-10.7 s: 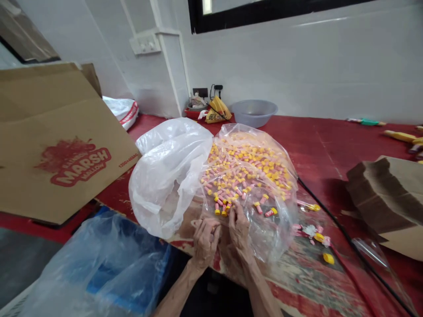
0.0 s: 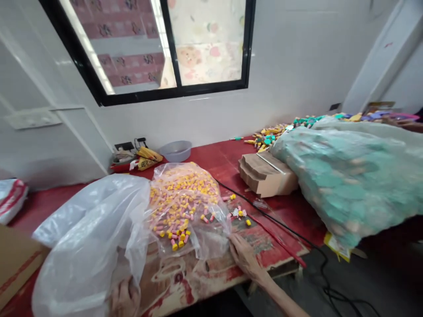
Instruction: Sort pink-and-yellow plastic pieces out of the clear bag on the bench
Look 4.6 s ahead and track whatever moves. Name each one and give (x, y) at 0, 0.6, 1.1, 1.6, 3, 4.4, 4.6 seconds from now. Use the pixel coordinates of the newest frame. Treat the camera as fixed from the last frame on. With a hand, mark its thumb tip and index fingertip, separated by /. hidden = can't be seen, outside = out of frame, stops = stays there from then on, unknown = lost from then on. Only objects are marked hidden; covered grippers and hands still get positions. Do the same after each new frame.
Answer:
left hand: (133, 281)/(132, 277) (134, 288)/(136, 290) (136, 290)/(133, 292) (135, 293)/(133, 294) (143, 292)/(135, 287) (147, 288)/(140, 283) (149, 288)/(142, 282)
right hand: (235, 242)/(224, 237) (248, 217)/(246, 214) (251, 207)/(248, 207) (240, 195)/(238, 197) (265, 207)/(264, 203) (267, 208)/(270, 210) (268, 208)/(271, 210)

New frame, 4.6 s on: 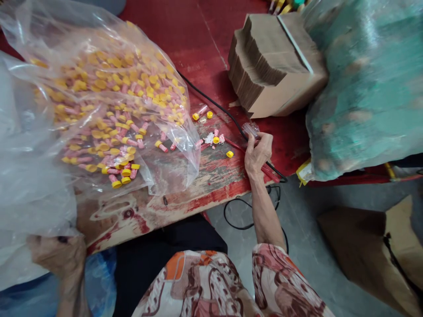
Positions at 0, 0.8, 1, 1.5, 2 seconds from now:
clear plastic tube: (251, 131) (252, 130) (250, 132) (266, 129) (262, 127)
left hand: (79, 236)/(61, 236) (154, 172)/(158, 147) (225, 126)/(235, 115) (229, 125)/(229, 127) (185, 122)/(189, 116)
right hand: (253, 134)/(254, 136) (255, 136)/(255, 136) (253, 136)/(254, 136) (267, 134)/(265, 134) (268, 132)/(263, 135)

